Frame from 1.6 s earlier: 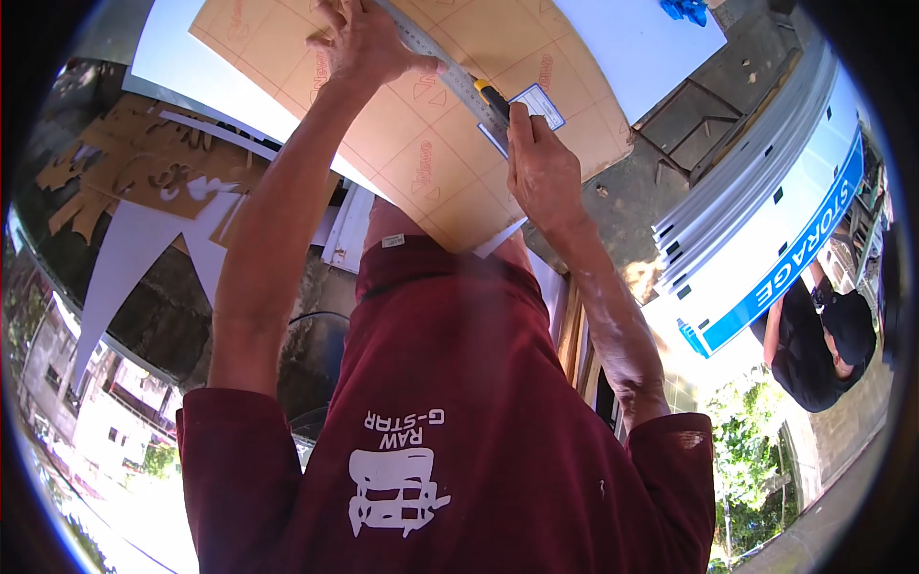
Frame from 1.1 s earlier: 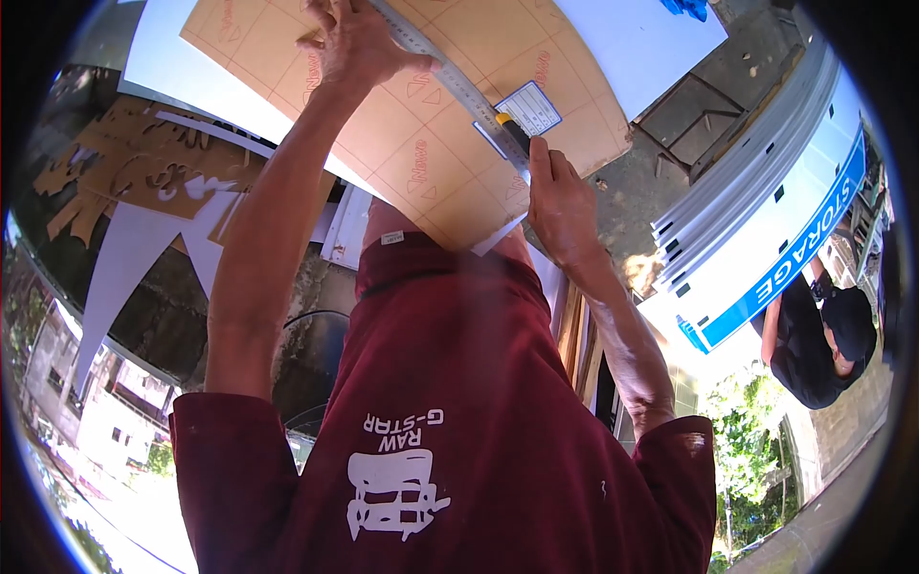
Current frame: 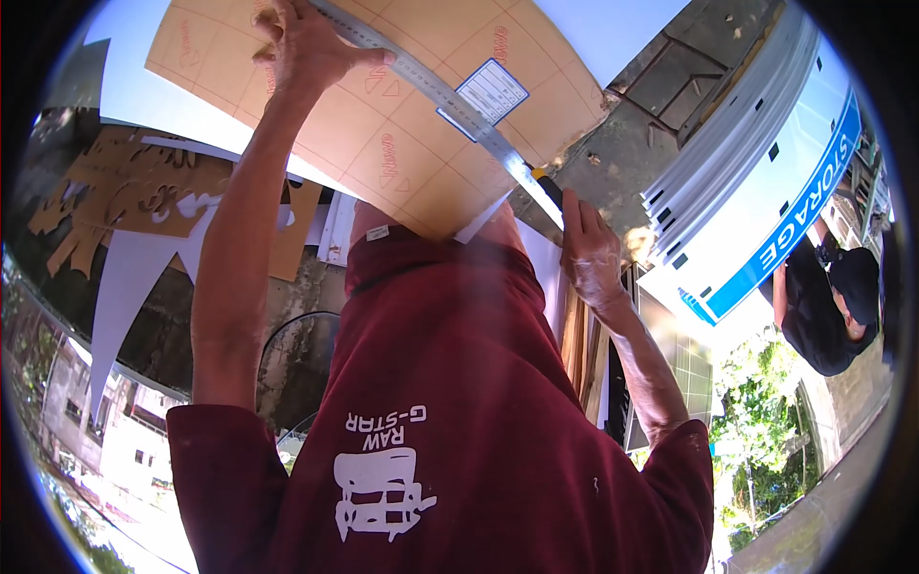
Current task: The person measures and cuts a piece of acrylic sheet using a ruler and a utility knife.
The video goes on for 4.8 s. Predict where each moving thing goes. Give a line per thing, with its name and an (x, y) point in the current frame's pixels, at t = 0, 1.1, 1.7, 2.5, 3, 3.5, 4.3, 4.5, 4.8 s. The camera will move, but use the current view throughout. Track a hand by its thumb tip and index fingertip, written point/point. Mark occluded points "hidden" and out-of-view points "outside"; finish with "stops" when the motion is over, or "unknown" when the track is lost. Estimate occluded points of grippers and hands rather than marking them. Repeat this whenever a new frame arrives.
yellow and black utility knife: (550, 188) (528, 186) (550, 171) (526, 157) (546, 178) (553, 189) (558, 199) (559, 199) (587, 231)
left hand: (384, 63)/outside (382, 56)/outside (450, 114)/(364, 30) (458, 121)/(367, 37) stops
right hand: (574, 230)/(570, 190) (531, 205)/(535, 177) (559, 196)/(563, 169) (545, 195)/(546, 159) (567, 209)/(562, 183) (573, 222)/(570, 194) (576, 232)/(576, 201) (578, 234)/(578, 202) (599, 254)/(597, 226)

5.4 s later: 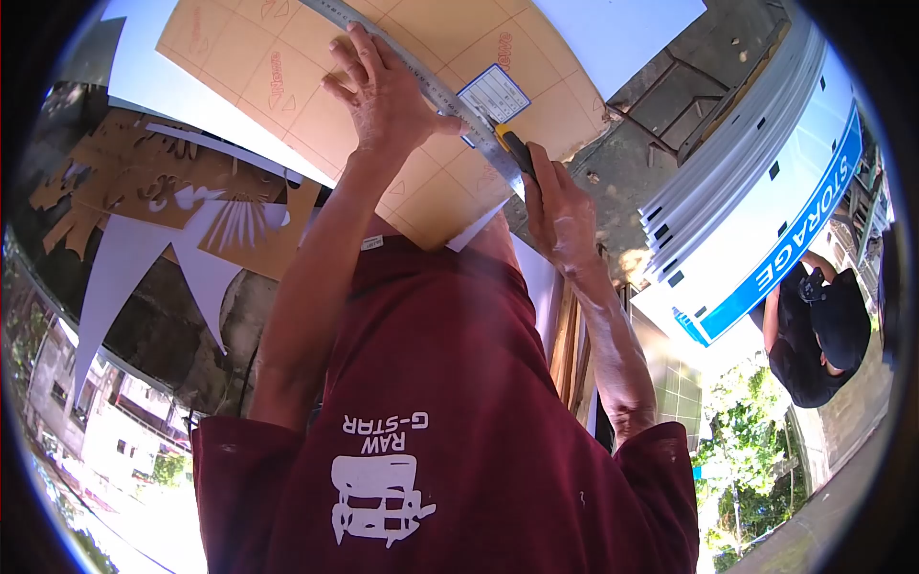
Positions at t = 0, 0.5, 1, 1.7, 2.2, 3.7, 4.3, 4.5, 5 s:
yellow and black utility knife: (515, 148) (502, 142) (535, 185) (552, 209) (578, 237) (506, 116) outside outside outside
right hand: (530, 180)/(531, 147) (523, 180)/(519, 139) (554, 222)/(553, 185) (573, 246)/(569, 207) (582, 260)/(588, 229) (500, 133)/(498, 127) outside outside outside

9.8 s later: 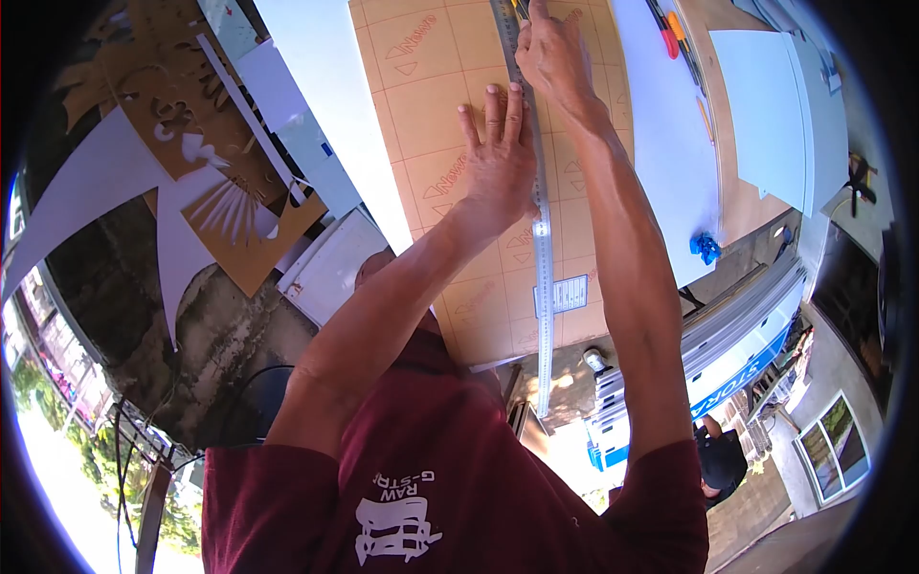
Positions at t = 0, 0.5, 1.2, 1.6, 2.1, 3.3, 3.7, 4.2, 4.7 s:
yellow and black utility knife: (521, 9) (525, 19) (538, 62) (547, 95) (553, 138) (561, 231) (563, 266) (567, 282) (565, 282)
left hand: (529, 209)/(522, 106) (529, 209)/(521, 107) (528, 208)/(525, 104) (528, 210)/(530, 105) (528, 204)/(527, 106) (527, 209)/(518, 100) (527, 210)/(519, 100) (529, 207)/(531, 109) (532, 238)/(531, 169)
right hand: (528, 22)/(535, 0) (536, 35)/(539, 20) (546, 86)/(550, 61) (547, 123)/(559, 98) (556, 168)/(565, 137) (559, 262)/(575, 227) (560, 294)/(576, 262) (563, 307)/(578, 281) (560, 305)/(574, 282)

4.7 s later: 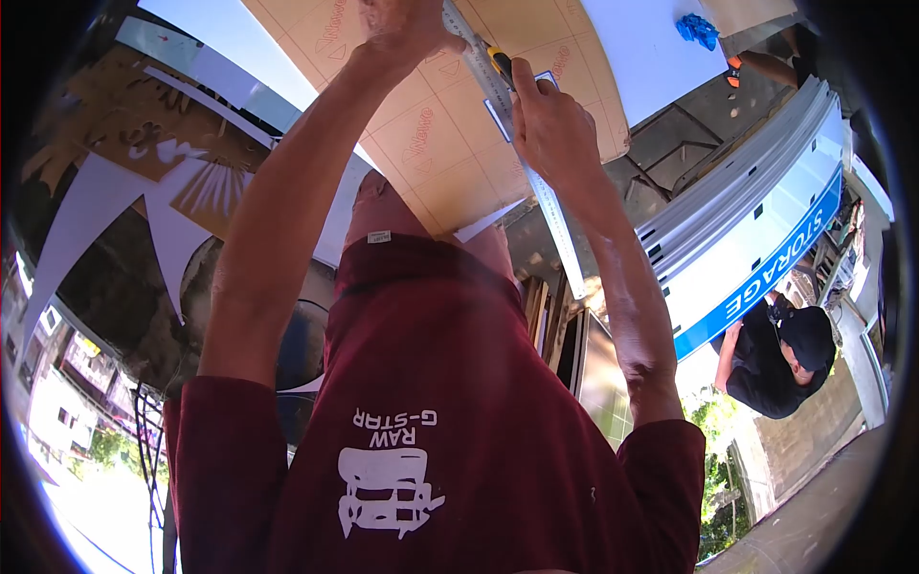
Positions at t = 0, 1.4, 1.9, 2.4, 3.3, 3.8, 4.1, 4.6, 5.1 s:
yellow and black utility knife: (504, 67) (541, 146) (551, 173) (561, 190) (574, 231) (584, 139) (537, 91) (532, 89) outside
left hand: (454, 45)/outside (473, 71)/outside (468, 72)/outside (467, 68)/outside (454, 66)/outside (468, 72)/outside (464, 54)/outside outside (418, 0)/outside
right hand: (514, 99)/(517, 64) (549, 186)/(555, 144) (564, 211)/(566, 169) (563, 224)/(575, 188) (582, 264)/(588, 231) (585, 150)/(577, 129) (536, 98)/(527, 90) (527, 99)/(527, 90) outside

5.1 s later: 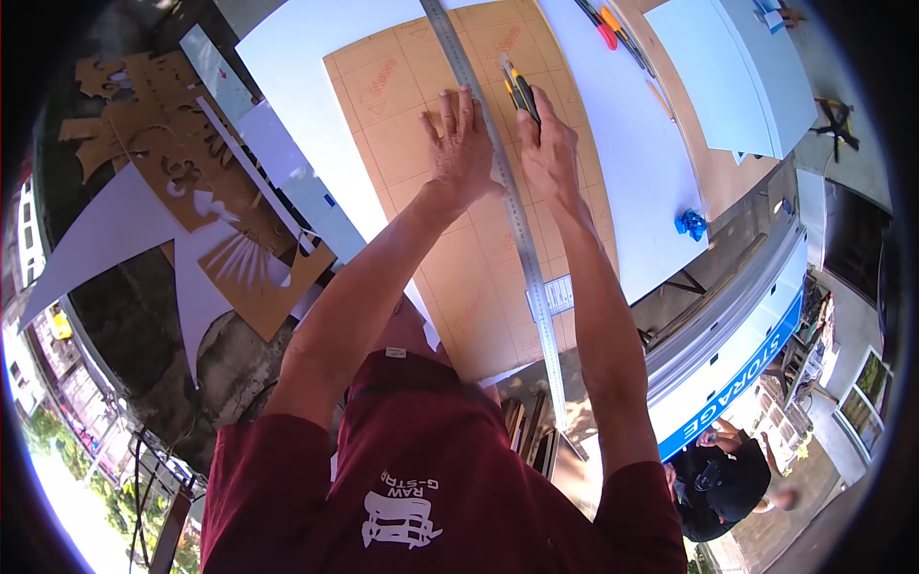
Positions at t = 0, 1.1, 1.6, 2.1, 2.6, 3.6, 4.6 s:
yellow and black utility knife: (521, 93) (463, 34) (460, 31) (462, 35) (462, 35) (462, 37) (471, 52)
right hand: (523, 116)/(531, 97) (466, 50)/(474, 29) (465, 50)/(469, 28) (466, 52)/(473, 32) (465, 53)/(474, 31) (465, 60)/(474, 33) (481, 72)/(483, 50)

